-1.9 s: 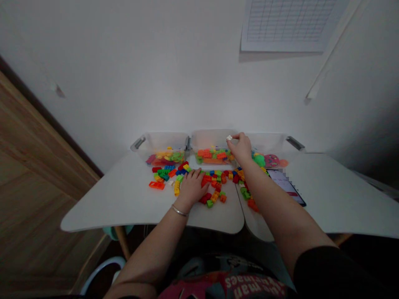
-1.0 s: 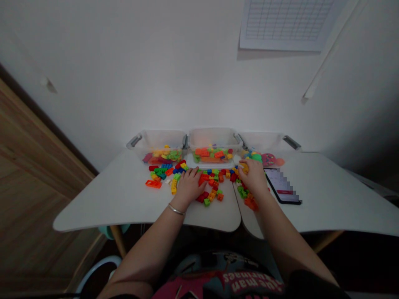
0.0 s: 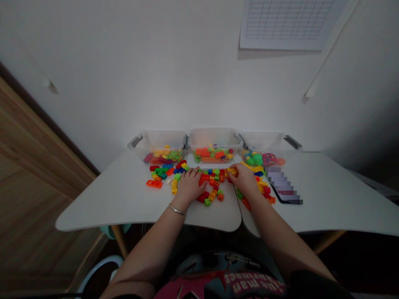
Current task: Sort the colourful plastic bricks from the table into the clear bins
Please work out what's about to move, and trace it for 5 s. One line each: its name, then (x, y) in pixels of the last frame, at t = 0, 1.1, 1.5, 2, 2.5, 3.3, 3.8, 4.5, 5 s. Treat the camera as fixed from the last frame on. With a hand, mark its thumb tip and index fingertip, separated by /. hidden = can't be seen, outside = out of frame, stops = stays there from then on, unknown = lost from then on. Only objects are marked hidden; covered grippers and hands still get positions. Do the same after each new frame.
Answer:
yellow brick: hidden (220, 165) (234, 139) (230, 140) hidden hidden hidden hidden hidden
yellow brick: hidden hidden (220, 177) (220, 177) (220, 177) (220, 177) (223, 174) (225, 134) hidden
right hand: (230, 172)/(230, 169) (221, 170)/(219, 171) (235, 146)/(233, 146) (233, 140)/(233, 140) (234, 143)/(232, 143) (220, 182)/(219, 172) (222, 179)/(222, 170) (222, 138)/(227, 131) (215, 140)/(222, 135)

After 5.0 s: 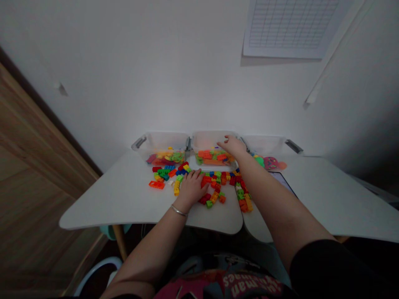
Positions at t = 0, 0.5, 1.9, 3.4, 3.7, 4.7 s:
red-orange brick: hidden hidden hidden (238, 135) (229, 137) hidden
right hand: (217, 143)/(224, 138) (223, 143)/(225, 135) (242, 183)/(242, 180) (237, 137)/(239, 135) (228, 138)/(231, 137) (231, 181)/(230, 176)

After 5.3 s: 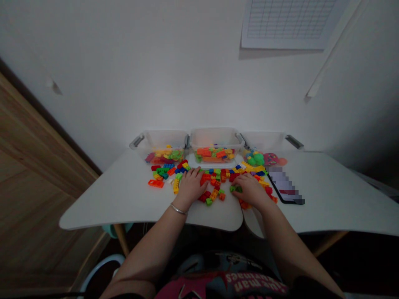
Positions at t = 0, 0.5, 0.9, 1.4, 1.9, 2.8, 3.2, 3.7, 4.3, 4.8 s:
lime green brick: (233, 189) (235, 162) (226, 127) (217, 143) hidden hidden hidden hidden hidden hidden
orange brick: hidden hidden hidden hidden hidden hidden (226, 182) (234, 147) hidden hidden
right hand: (234, 191)/(232, 187) (235, 164)/(234, 159) (225, 131)/(225, 127) (216, 138)/(217, 135) (221, 144)/(220, 139) (225, 180)/(223, 178) (226, 182)/(225, 180) (232, 150)/(236, 147) (228, 140)/(229, 135) (232, 147)/(234, 140)

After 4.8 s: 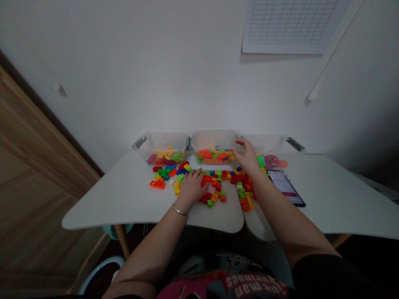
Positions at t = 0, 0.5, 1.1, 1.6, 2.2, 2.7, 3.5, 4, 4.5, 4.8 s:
right hand: (233, 149)/(235, 142) (242, 187)/(241, 182) (235, 185)/(237, 180) (235, 183)/(236, 177) (228, 176)/(229, 175) (229, 170)/(228, 170) (234, 182)/(234, 181) (230, 184)/(230, 179) (229, 182)/(229, 180) (224, 182)/(224, 180)

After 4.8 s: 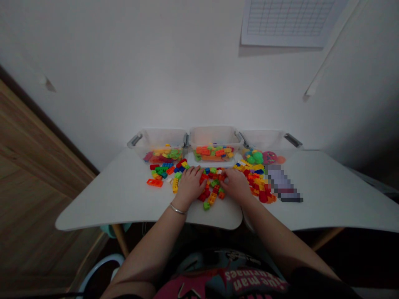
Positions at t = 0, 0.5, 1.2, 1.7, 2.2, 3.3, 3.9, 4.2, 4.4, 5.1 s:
small orange brick: (223, 178) (231, 166) (224, 136) hidden hidden hidden hidden hidden hidden hidden
small white brick: (223, 172) (223, 172) (223, 172) (223, 172) (221, 171) (232, 159) (222, 136) (221, 138) hidden hidden
right hand: (223, 179)/(222, 177) (228, 167)/(233, 166) (223, 137)/(225, 136) (229, 140)/(227, 140) (221, 174)/(222, 169) (231, 162)/(233, 159) (223, 137)/(225, 137) (222, 139)/(224, 138) (223, 135)/(224, 133) (224, 178)/(220, 175)

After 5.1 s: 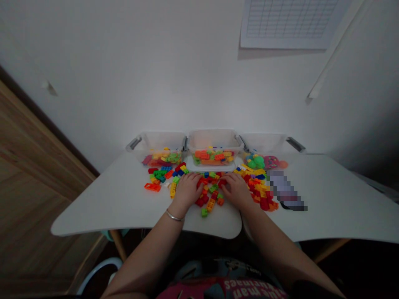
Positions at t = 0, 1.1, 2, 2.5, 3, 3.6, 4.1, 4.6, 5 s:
left hand: (202, 183)/(203, 176) (201, 187)/(201, 189) (196, 145)/(196, 142) (201, 142)/(202, 140) (203, 142)/(203, 139) (193, 172)/(193, 169) (191, 186)/(188, 185) (190, 185)/(189, 185) (195, 185)/(192, 185)

